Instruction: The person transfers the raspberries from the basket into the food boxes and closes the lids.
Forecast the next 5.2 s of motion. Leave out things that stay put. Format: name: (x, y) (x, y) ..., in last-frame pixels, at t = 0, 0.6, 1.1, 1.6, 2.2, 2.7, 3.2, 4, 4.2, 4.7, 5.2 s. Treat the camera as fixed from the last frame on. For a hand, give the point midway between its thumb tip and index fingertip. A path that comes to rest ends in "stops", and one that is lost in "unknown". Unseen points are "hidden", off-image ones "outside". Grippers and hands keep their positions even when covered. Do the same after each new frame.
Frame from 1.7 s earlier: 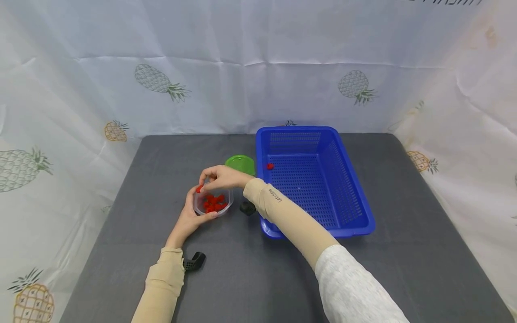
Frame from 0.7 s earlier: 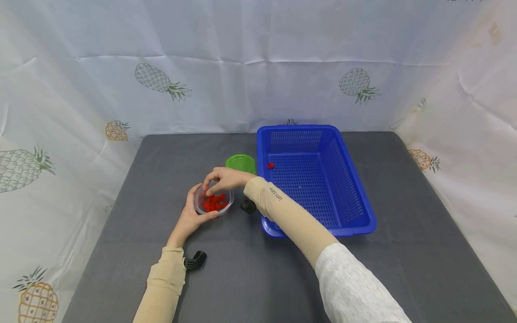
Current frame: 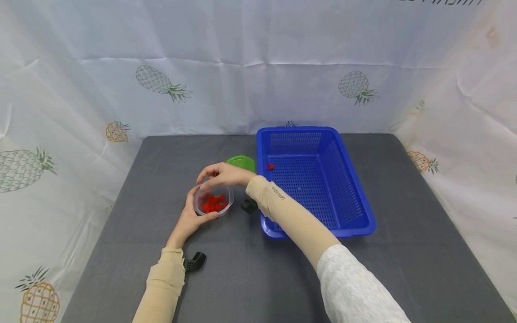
right hand: (196, 186) (203, 176) (236, 165) (263, 170) (276, 179) (281, 194) (283, 200) (280, 204) (280, 204) (281, 203) (281, 199)

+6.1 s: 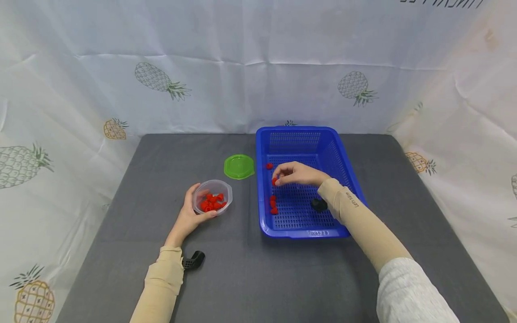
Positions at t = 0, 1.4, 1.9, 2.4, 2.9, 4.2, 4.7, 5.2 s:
red raspberry: (275, 181) (235, 161) (210, 169) (203, 180) (202, 189) (206, 196) stops
right hand: (275, 183) (234, 161) (208, 171) (200, 181) (199, 190) (196, 184) (196, 176) (223, 156)

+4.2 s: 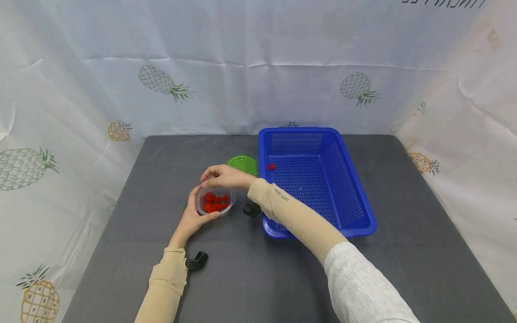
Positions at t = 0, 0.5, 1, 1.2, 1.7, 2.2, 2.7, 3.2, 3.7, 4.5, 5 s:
red raspberry: (272, 167) (272, 167) (272, 167) (272, 167) (272, 167) (272, 167) (272, 167) (271, 166) (272, 166) (272, 166) (269, 155)
right hand: (199, 184) (200, 176) (226, 156) (242, 151) (268, 145) (276, 145) (275, 164) (275, 168) (272, 168) (272, 166) (268, 158)

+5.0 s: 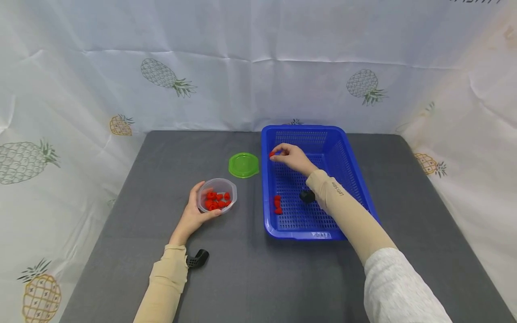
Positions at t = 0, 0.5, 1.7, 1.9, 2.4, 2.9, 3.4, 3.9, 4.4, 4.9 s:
red raspberry: (272, 154) (270, 147) (228, 156) (220, 159) (208, 162) (203, 174) (205, 181) (206, 189) (208, 194) hidden
right hand: (271, 156) (269, 149) (227, 157) (220, 159) (206, 163) (202, 175) (203, 183) (204, 192) stops

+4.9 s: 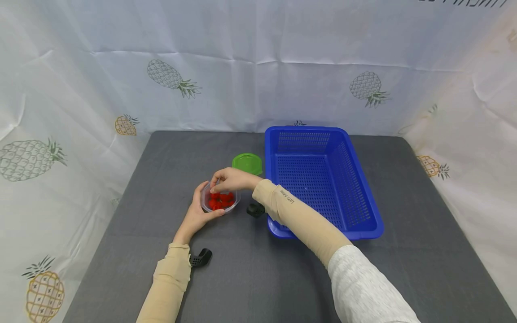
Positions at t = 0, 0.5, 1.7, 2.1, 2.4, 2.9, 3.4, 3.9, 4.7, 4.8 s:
right hand: (209, 192) (207, 187) (250, 173) (269, 172) (277, 176) (280, 183) (281, 193) (282, 198) stops

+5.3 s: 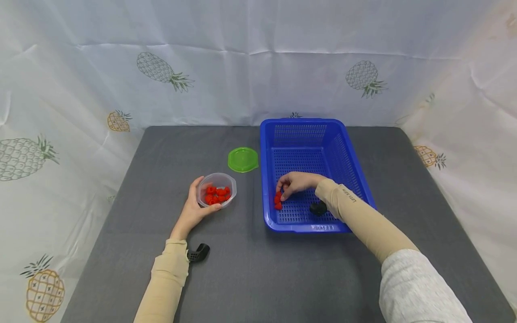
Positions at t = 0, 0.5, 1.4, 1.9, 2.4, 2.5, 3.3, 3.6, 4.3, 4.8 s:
red raspberry: (279, 195) (278, 195) (276, 186) (279, 179) (276, 163) (272, 162) (235, 153) (220, 158) (210, 175) (213, 184)
right hand: (280, 198) (280, 198) (278, 190) (280, 182) (276, 167) (273, 165) (234, 156) (219, 163) (209, 178) (210, 188)

